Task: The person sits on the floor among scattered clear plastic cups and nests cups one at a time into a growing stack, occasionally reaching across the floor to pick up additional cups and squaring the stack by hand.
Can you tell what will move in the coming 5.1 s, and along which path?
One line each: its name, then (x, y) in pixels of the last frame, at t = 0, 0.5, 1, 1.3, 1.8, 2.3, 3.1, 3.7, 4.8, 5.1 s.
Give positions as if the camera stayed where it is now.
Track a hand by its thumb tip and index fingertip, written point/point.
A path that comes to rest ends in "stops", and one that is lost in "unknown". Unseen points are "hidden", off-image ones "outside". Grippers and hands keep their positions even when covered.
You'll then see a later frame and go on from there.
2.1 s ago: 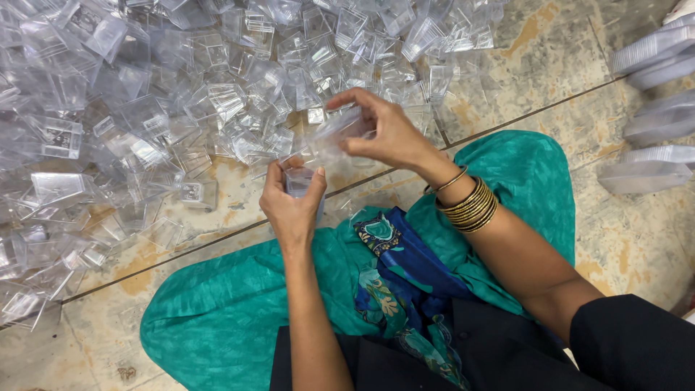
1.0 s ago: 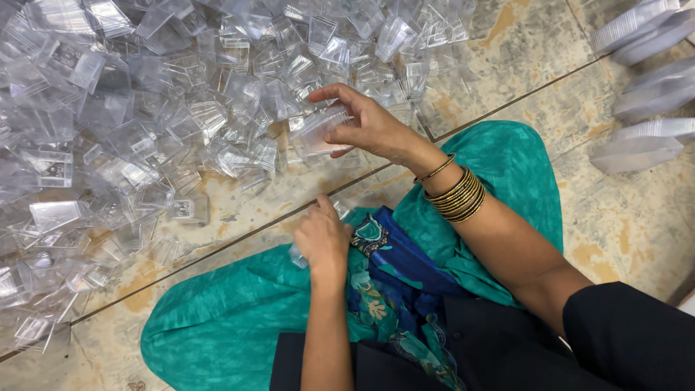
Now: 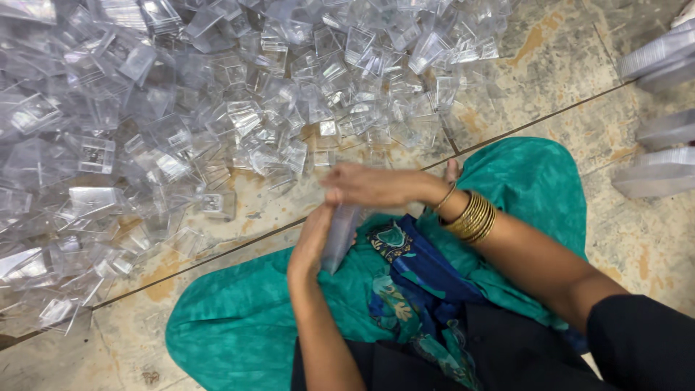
tall stack of clear plastic cups: (341, 234) (331, 228) (339, 229) (344, 226) (340, 218) (267, 219) (269, 228) (309, 224) (323, 228) (314, 229)
clear plastic cup: hidden (268, 165) (332, 181) (331, 183) (324, 169) hidden hidden hidden hidden hidden
left hand: (330, 194)/(350, 209) (302, 197)/(311, 188) (311, 190)/(335, 184) (321, 190)/(340, 189) (312, 185)/(325, 177) (209, 215)/(227, 194) (217, 208)/(253, 200) (282, 190)/(305, 197) (293, 189)/(324, 196) (281, 188)/(316, 197)
right hand: (328, 197)/(317, 181) (256, 143)/(245, 134) (338, 169)/(353, 186) (343, 168)/(356, 188) (331, 165)/(312, 137) (361, 212)/(355, 205) (293, 174)/(290, 166) (376, 149)/(396, 151) (411, 144)/(401, 122) (401, 148)/(397, 135)

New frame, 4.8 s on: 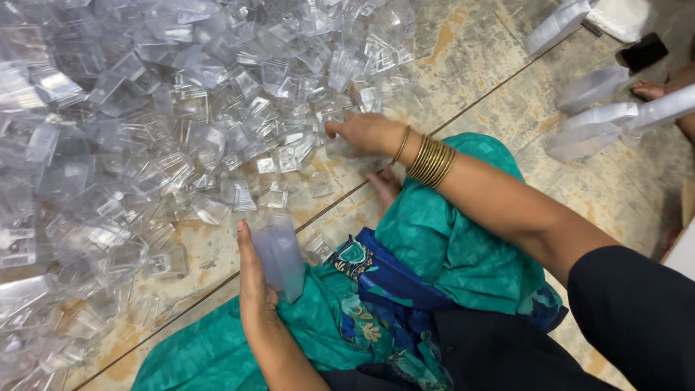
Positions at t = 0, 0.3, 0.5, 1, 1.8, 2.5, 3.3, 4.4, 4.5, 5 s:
tall stack of clear plastic cups: (279, 256) (269, 259) (262, 257) (258, 256) (252, 266) (279, 255) (273, 238) (279, 195) stops
left hand: (237, 226)/(275, 224) (224, 228)/(266, 227) (218, 228)/(252, 221) (208, 230)/(241, 219) (206, 238)/(246, 237) (243, 219)/(280, 223) (294, 272)/(261, 257) (315, 216)/(279, 210) (315, 214)/(278, 210) (282, 220)/(285, 203)
right hand: (351, 154)/(335, 135) (341, 160)/(334, 148) (327, 174)/(304, 154) (280, 199)/(271, 195) (270, 182)/(269, 186) (293, 175)/(293, 172) (278, 194)/(266, 198) (277, 145)/(256, 153) (277, 144)/(256, 154) (276, 137)/(258, 146)

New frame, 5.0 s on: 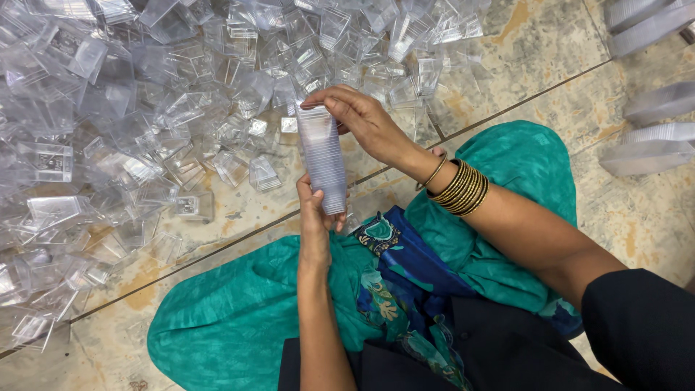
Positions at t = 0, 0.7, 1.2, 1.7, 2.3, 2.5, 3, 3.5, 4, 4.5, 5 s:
right hand: (331, 101)/(308, 107) (328, 104)/(306, 109) (327, 107)/(305, 112) (325, 110)/(305, 114) (326, 111)/(305, 113) (325, 113)/(305, 118) (325, 116)/(306, 120) (325, 116)/(306, 120) (324, 120)/(304, 122) (322, 122)/(304, 124) (322, 125)/(304, 128)

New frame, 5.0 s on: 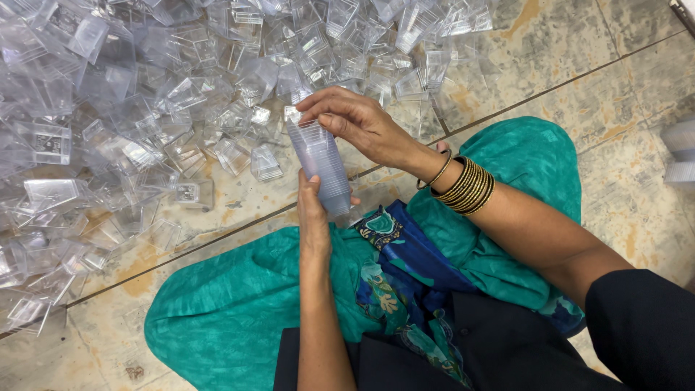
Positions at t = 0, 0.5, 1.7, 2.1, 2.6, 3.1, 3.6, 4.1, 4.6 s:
left hand: (312, 176)/(328, 165) (311, 174)/(328, 162) (306, 171)/(328, 163) (306, 171)/(329, 164) (305, 171)/(326, 162) (304, 171)/(323, 162) (302, 170)/(323, 164) (299, 169)/(328, 167) (298, 174)/(325, 170)
right hand: (323, 123)/(305, 126) (324, 123)/(306, 126) (321, 127)/(304, 129) (322, 128)/(303, 131) (319, 131)/(304, 133) (318, 134)/(303, 135) (318, 136)/(303, 136) (318, 138)/(301, 135) (316, 147)/(301, 145)

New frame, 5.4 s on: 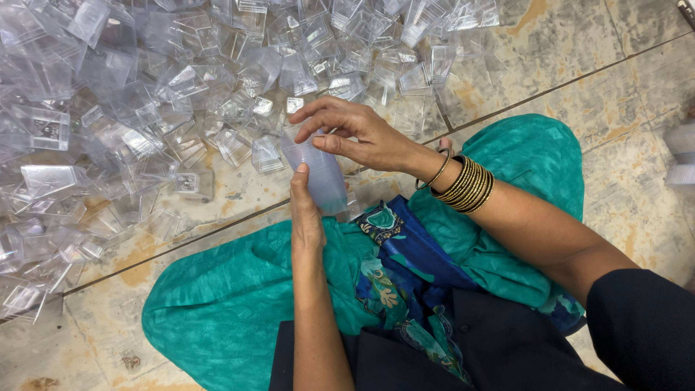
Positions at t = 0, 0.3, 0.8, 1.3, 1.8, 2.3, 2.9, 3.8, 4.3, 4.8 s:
tall stack of clear plastic cups: (317, 169) (314, 170) (328, 219) (309, 218) (332, 157) (334, 165) (303, 169) (328, 167) (357, 164) outside
left hand: (298, 168)/(323, 164) (296, 168)/(313, 155) (307, 196)/(319, 193) (245, 220)/(281, 182) (305, 189)/(306, 168) (309, 202)/(291, 160) (280, 199)/(271, 167) (307, 201)/(291, 179) (330, 187)/(287, 167) unknown
right hand: (318, 145)/(303, 143) (316, 157)/(314, 153) (332, 176)/(336, 172) (347, 205)/(329, 167) (364, 129)/(340, 88) (359, 142)/(327, 98) (333, 168)/(301, 93) (347, 190)/(318, 167) (364, 206)/(324, 153) (645, 140)/(675, 125)

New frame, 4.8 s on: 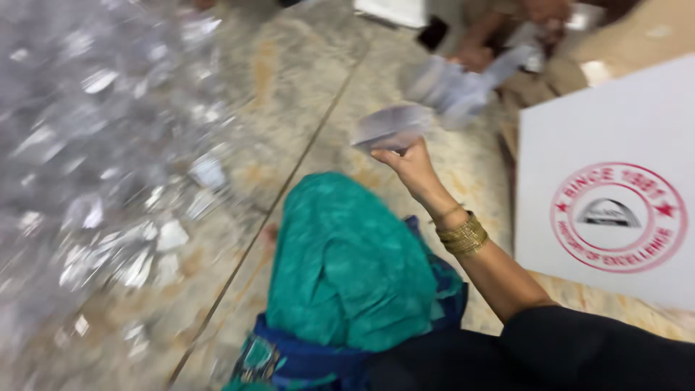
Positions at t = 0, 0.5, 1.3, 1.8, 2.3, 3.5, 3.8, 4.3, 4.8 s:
tall stack of clear plastic cups: (391, 128) (433, 129) (390, 169) stops
right hand: (372, 157)/(380, 133) (393, 149)/(414, 138) outside (84, 336)/(50, 339) (71, 365)/(48, 355) (103, 383)/(80, 366) (164, 286)/(161, 277) (135, 316)/(121, 290) (148, 254)/(154, 240)

